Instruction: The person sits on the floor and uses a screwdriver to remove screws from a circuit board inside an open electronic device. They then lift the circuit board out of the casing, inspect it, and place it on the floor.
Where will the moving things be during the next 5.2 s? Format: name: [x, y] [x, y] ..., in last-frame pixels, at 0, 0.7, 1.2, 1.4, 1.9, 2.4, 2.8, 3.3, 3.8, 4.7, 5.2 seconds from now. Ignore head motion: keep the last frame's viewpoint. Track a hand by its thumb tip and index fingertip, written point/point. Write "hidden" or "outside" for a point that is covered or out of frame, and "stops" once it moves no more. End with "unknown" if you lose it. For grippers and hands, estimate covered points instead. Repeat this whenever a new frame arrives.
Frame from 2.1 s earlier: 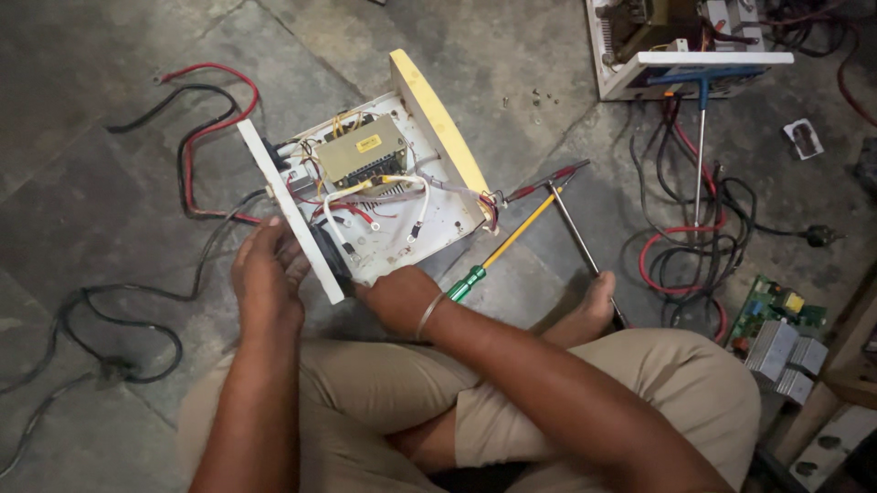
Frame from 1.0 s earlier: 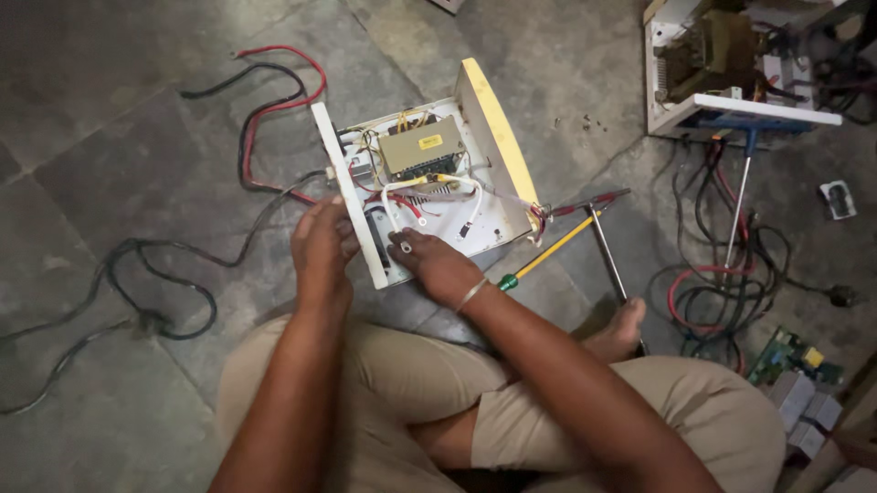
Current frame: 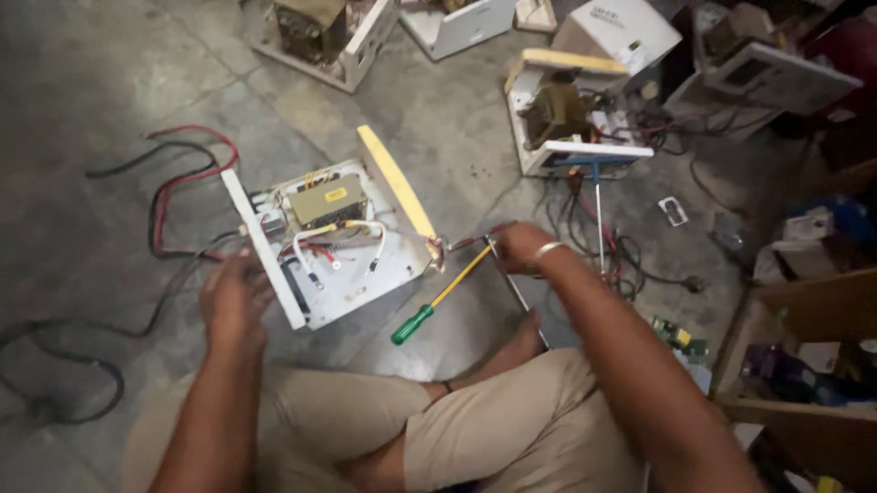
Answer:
open white inverter casing with yellow front panel and attached cables: [336, 236] [334, 227] [344, 228] [340, 227] [336, 219] [158, 141] [143, 133] stops
screwdriver with green handle and yellow shaft: [443, 296] [443, 296] [443, 296] [443, 296] [443, 296] [443, 296] [427, 292] [480, 330] [478, 336] [458, 257] [458, 257]
metal T-wrench with red handle: [517, 290] [517, 290] [517, 290] [517, 290] [517, 290] [517, 290] [470, 232] [559, 329] [560, 324] [558, 334] [558, 334]
left hand: [241, 256]/[249, 253] [258, 257]/[260, 256] [271, 249]/[290, 244] [276, 247]/[286, 235] [308, 245]/[270, 233] [259, 219]/[191, 200] [259, 232]/[236, 212] [278, 245]/[263, 231] [289, 248]/[275, 235] [308, 254]/[308, 246] [316, 255]/[312, 247]
right hand: [507, 264]/[510, 260] [535, 251]/[535, 244] [427, 246]/[429, 239] [422, 253]/[426, 238] [423, 261]/[421, 243] [225, 239]/[227, 217] [423, 278]/[401, 234] [508, 296]/[502, 287] [511, 300]/[505, 295] [542, 293]/[548, 282] [543, 282]/[552, 272]

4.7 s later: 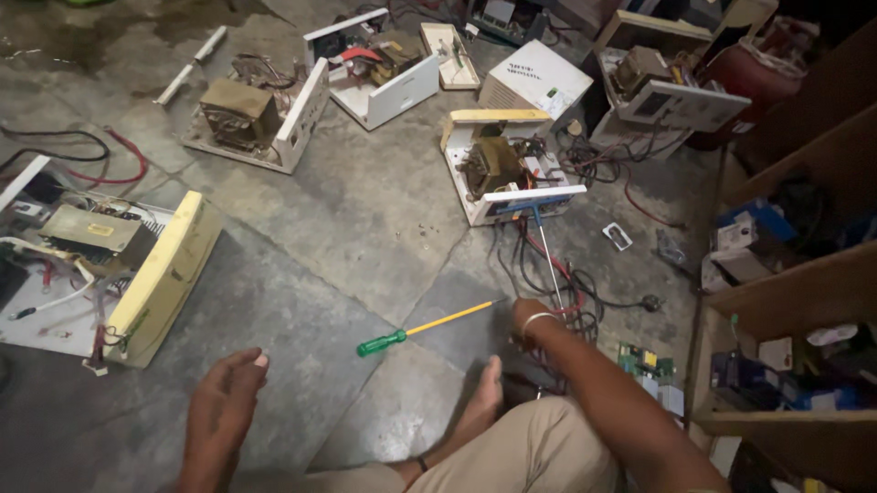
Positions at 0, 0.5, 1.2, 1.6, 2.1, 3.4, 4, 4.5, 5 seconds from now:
left hand: [259, 368]/[260, 356] [269, 366]/[266, 354] [275, 365]/[271, 355] [282, 366]/[278, 356] [293, 366]/[287, 353] [352, 381]/[364, 386] [352, 381]/[361, 383] [342, 379]/[354, 381] [280, 382]/[305, 370]
right hand: [518, 345]/[521, 332] [516, 334]/[523, 322] [493, 334]/[492, 324] [485, 327]/[482, 314] [475, 342]/[474, 335] [447, 254]/[449, 248] [419, 243]/[413, 239] [384, 283]/[382, 274] [303, 396]/[297, 389]

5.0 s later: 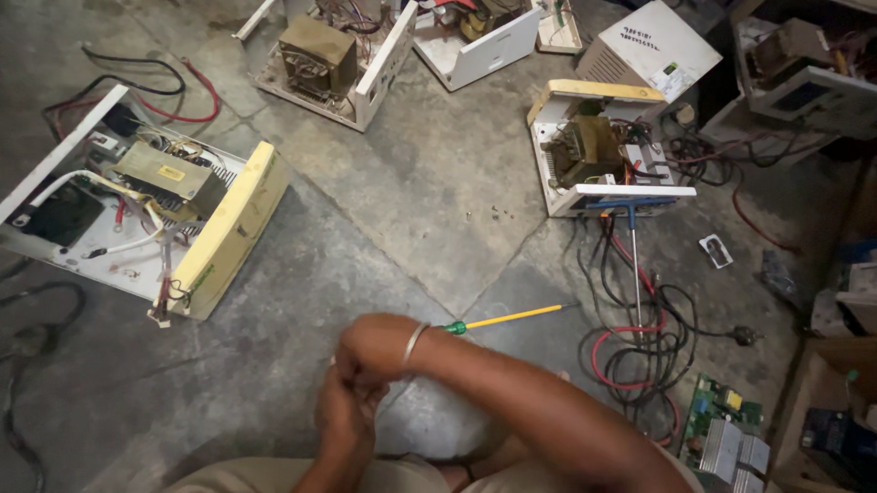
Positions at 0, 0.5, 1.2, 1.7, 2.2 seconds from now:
bunch of small screws: [499, 212] [487, 206] [466, 248] [423, 299] hidden
left hand: [334, 360]/[359, 350] [354, 354]/[378, 363] [361, 348]/[384, 356] [376, 346]/[391, 345] [380, 351]/[396, 348]
right hand: [359, 384]/[353, 374] [473, 221]/[509, 195] [468, 264]/[458, 252] [409, 310]/[414, 304] [404, 410]/[396, 376]

